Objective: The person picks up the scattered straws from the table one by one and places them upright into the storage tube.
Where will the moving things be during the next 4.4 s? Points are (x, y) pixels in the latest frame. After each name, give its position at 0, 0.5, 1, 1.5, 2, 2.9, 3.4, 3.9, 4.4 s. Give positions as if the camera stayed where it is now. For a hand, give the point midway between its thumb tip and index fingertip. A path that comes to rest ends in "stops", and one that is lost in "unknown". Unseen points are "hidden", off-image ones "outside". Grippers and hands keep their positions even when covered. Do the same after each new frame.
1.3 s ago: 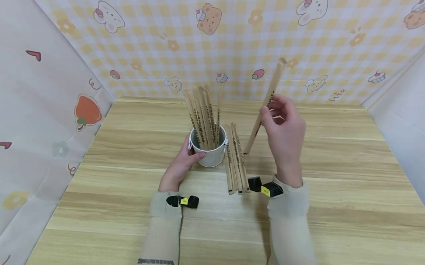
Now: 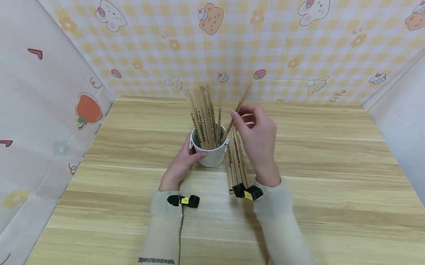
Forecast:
brown paper-wrapped straw: (236, 115) (229, 118) (225, 119) (223, 117) (221, 116) hidden hidden hidden hidden
right hand: (233, 112) (225, 119) (222, 123) (221, 124) (224, 122) (234, 121) (234, 123) (234, 131) (236, 139)

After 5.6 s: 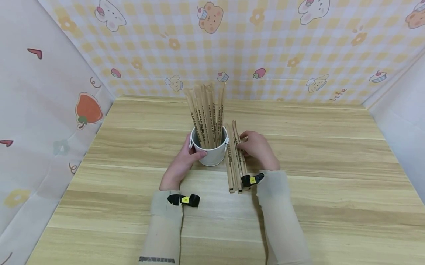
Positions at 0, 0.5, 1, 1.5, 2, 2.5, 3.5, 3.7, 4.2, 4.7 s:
brown paper-wrapped straw: (240, 153) (242, 153) (245, 143) (264, 96) (231, 107) (222, 115) hidden hidden hidden hidden
right hand: (237, 142) (239, 140) (240, 127) (254, 99) (227, 109) (219, 121) (240, 143) (238, 147) (241, 157) (244, 147)

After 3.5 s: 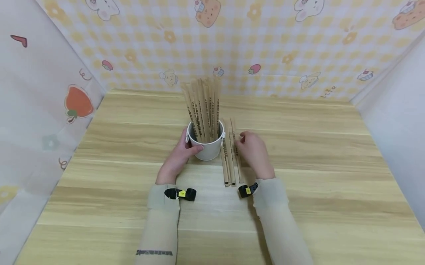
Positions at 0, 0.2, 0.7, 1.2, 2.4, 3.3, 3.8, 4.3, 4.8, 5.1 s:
brown paper-wrapped straw: (236, 151) (236, 151) (237, 151) (241, 147) (219, 101) (210, 113) hidden hidden hidden hidden
right hand: (235, 138) (234, 142) (236, 152) (240, 143) (215, 106) (211, 126) (227, 116) (228, 134) (226, 147) (229, 147)

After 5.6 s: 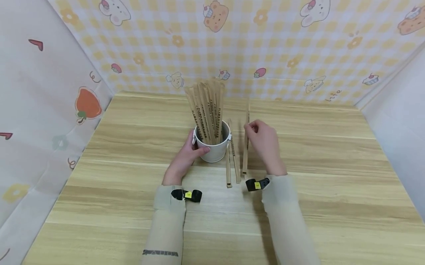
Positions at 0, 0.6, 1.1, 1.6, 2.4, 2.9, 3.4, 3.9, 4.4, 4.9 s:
brown paper-wrapped straw: (246, 136) (250, 84) (228, 110) (223, 113) hidden hidden hidden hidden hidden hidden
brown paper-wrapped straw: (234, 152) (234, 152) (234, 152) (234, 152) (234, 152) (234, 152) (235, 151) (238, 151) (244, 139) (256, 89)
right hand: (245, 126) (243, 92) (224, 111) (222, 121) (233, 127) (232, 139) (232, 151) (238, 151) (244, 136) (248, 105)

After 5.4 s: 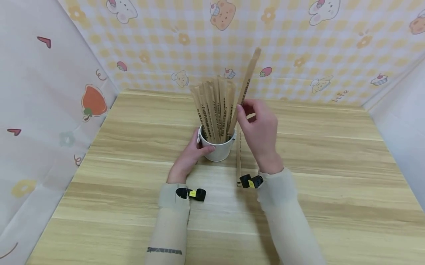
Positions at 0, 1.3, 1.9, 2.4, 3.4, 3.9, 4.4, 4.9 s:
brown paper-wrapped straw: (243, 93) (231, 112) stops
brown paper-wrapped straw: (238, 153) (238, 153) (238, 153) (238, 153) (244, 153) (246, 154) (249, 135) (262, 96)
right hand: (238, 105) (230, 122) (243, 125) (245, 134) (239, 147) (243, 149) (250, 126) (261, 94)

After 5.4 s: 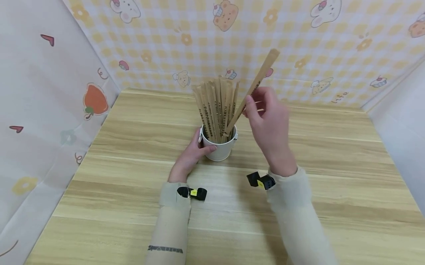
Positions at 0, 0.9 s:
brown paper-wrapped straw: (250, 94) (234, 116)
right hand: (246, 95) (233, 123)

